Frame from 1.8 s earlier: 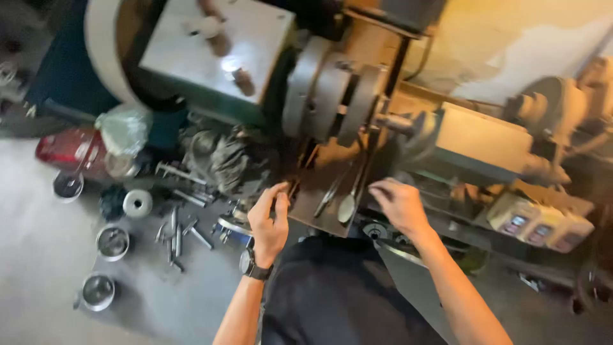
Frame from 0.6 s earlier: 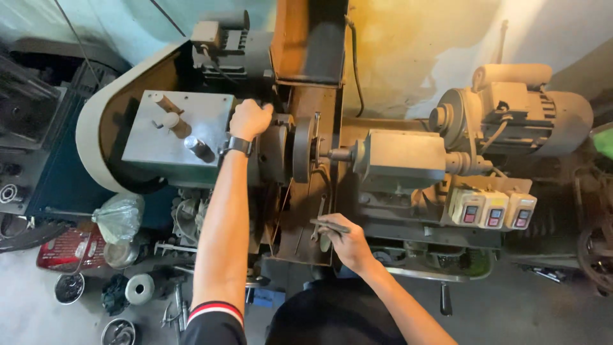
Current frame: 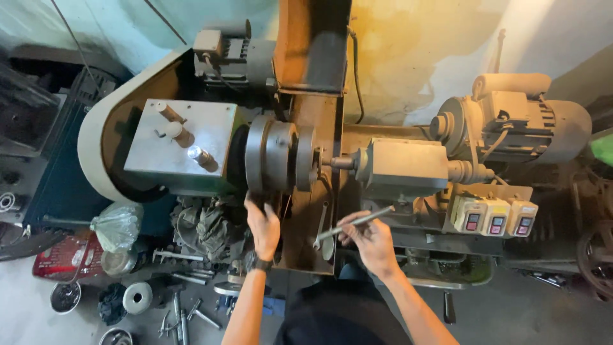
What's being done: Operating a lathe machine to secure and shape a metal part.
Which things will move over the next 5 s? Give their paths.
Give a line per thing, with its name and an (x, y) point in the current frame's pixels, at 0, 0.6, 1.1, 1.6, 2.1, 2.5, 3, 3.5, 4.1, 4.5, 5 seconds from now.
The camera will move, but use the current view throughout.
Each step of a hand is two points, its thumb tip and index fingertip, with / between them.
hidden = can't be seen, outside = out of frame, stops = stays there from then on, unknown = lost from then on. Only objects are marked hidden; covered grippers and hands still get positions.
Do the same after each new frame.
metal rod: (355, 222) (338, 242) (342, 240) (349, 104) (329, 109) (378, 122) (371, 124) (370, 123) (372, 120) (372, 123) (376, 124)
left hand: (267, 202)/(248, 188) (271, 136)/(255, 129) (270, 187)/(243, 172) (278, 122)/(264, 131) (280, 124)/(263, 133) (272, 135)/(257, 130) (273, 140)/(254, 123) (268, 195)/(250, 183) (269, 139)/(254, 131) (267, 211)/(246, 198) (270, 141)/(255, 132)
right hand: (346, 228)/(344, 221) (332, 242)/(329, 240) (338, 239)/(333, 245) (342, 98)/(343, 107) (321, 113)/(325, 123) (375, 121)/(374, 120) (362, 128)/(370, 128) (361, 126)/(367, 126) (363, 124)/(370, 126) (365, 124)/(367, 125) (372, 124)/(371, 124)

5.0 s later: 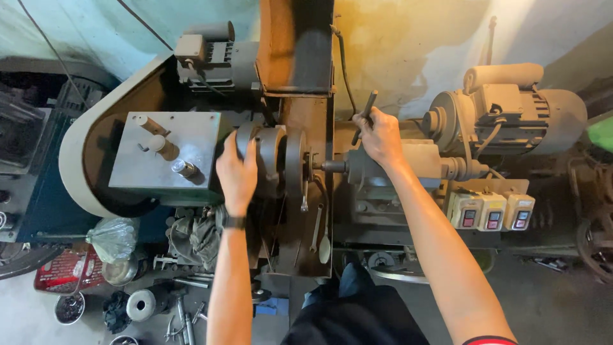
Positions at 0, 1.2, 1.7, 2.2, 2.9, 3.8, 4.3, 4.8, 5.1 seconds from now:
metal rod: (364, 118) (368, 119) (369, 115) (316, 103) (377, 101) (372, 113) stops
left hand: (255, 142)/(239, 133) (256, 192)/(236, 176) (260, 125)/(247, 115) (264, 122)/(249, 134) (258, 124)/(244, 122) (254, 136)/(238, 128) (246, 177)/(219, 167) (252, 141)/(238, 130) (261, 213)/(243, 201)
right hand: (360, 118)/(359, 118) (361, 116)/(363, 119) (364, 114)/(362, 115) (308, 108)/(314, 118) (371, 103)/(376, 105) (364, 119)/(372, 120) stops

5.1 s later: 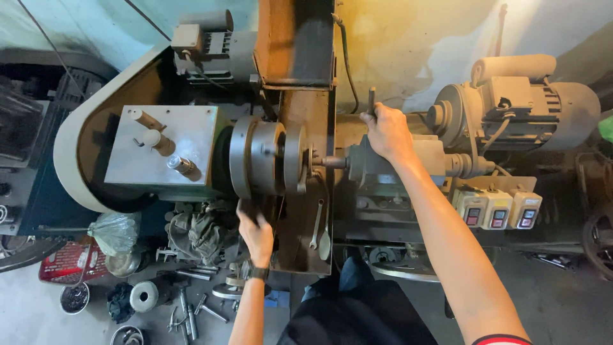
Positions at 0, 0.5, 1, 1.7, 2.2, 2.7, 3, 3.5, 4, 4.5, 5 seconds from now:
metal rod: (372, 107) (371, 106) (369, 107) (327, 107) (307, 100) (365, 84) (371, 100) (372, 99) (366, 103) (370, 101) (365, 102)
left hand: (258, 211)/(239, 199) (253, 123)/(237, 119) (257, 211)/(239, 196) (255, 129)/(236, 129) (252, 126)/(236, 125) (250, 128)/(235, 122) (257, 199)/(239, 187) (255, 111)/(239, 113) (256, 204)/(228, 189) (249, 123)/(235, 117) (244, 206)/(219, 194)
right hand: (362, 114)/(374, 117) (363, 113)/(373, 114) (359, 113)/(370, 116) (322, 95)/(322, 103) (298, 107)/(304, 118) (357, 86)/(358, 90) (363, 109)/(370, 109) stops

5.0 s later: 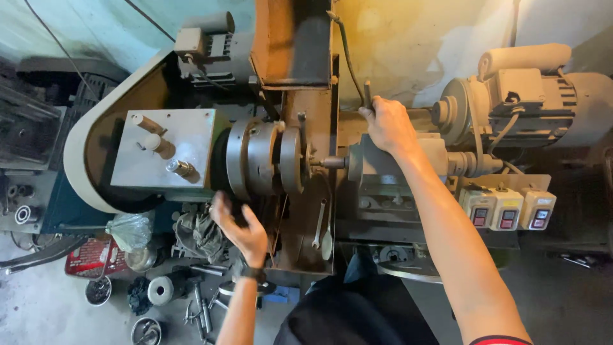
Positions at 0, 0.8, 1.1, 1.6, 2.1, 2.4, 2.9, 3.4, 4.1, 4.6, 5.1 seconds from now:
metal rod: (368, 100) (371, 98) (372, 98) (319, 90) (314, 96) (383, 90) (388, 103) stops
round lathe chuck: (254, 158) (259, 156) (253, 157) (267, 160) (268, 159) (264, 151) (256, 156) (257, 153) (264, 158) stops
left hand: (245, 206)/(219, 196) (251, 123)/(236, 120) (241, 155)/(222, 141) (258, 119)/(240, 129) (261, 119)/(242, 129) (255, 127)/(239, 124) (252, 187)/(220, 176) (245, 154)/(228, 141) (255, 124)/(240, 123) (248, 133)/(226, 118) (256, 129)/(243, 125)
right hand: (362, 109)/(375, 110) (364, 107)/(377, 110) (363, 108)/(375, 111) (310, 90)/(314, 101) (304, 102)/(310, 113) (373, 96)/(379, 96) (378, 112)/(390, 113) stops

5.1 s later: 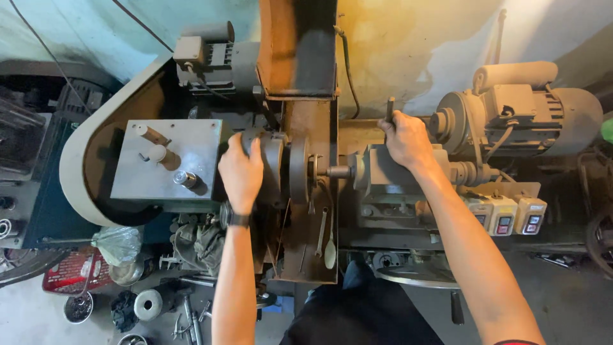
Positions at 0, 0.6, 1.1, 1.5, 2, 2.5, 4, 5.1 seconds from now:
metal rod: (390, 115) (386, 112) (390, 113) (389, 195) (313, 242) stops
small steel wrench: (321, 233) (321, 233) (321, 233) (321, 233) (321, 233) (309, 237) (327, 188) (325, 200)
left hand: (256, 140)/(242, 136) (247, 177)/(223, 166) (255, 183)/(233, 171) (247, 195)/(222, 185) (264, 120)/(248, 128) (261, 117)/(246, 119) (265, 125)/(245, 125) (258, 145)/(243, 136)
right hand: (380, 122)/(392, 124) (379, 121)/(388, 122) (383, 120)/(392, 121) (381, 196)/(377, 192) (329, 240)/(314, 227) (317, 229)/(318, 218) (327, 181)/(325, 178) (327, 182)/(325, 182)

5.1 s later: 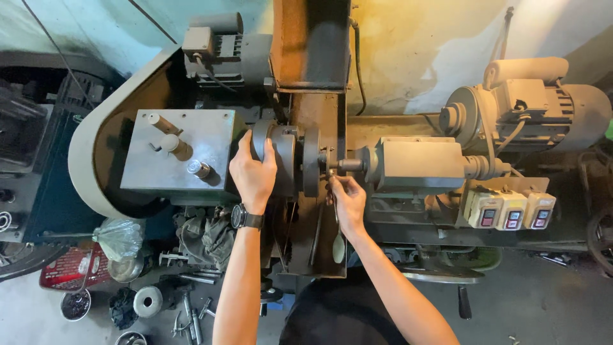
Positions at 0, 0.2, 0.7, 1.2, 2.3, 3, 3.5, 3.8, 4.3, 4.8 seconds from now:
round lathe chuck: (276, 159) (277, 159) (273, 157) (276, 156) (291, 183) stops
small steel wrench: (334, 196) (334, 189) (339, 194) (335, 198) (346, 248) (346, 248) hidden hidden hidden hidden
curved hinged chuck guard: (310, 44) (310, 44) (310, 44) (310, 44) outside (266, 32) (286, 173) (293, 165) (311, 166) (311, 166)
left hand: (267, 140)/(251, 130) (268, 142)/(252, 131) (269, 195)/(246, 182) (268, 136)/(254, 127) outside (279, 113)/(270, 84) (293, 259)/(251, 255) (308, 252)/(262, 254) (224, 295)/(187, 300) (241, 291)/(243, 291)
right hand: (334, 179)/(331, 179) (332, 179)/(331, 182) (341, 182)/(340, 183) (333, 180)/(331, 182) (402, 162)/(408, 154) (399, 199)/(401, 196) (349, 297)/(347, 293) (347, 292)/(345, 288) (294, 302)/(290, 291) (277, 305)/(275, 296)

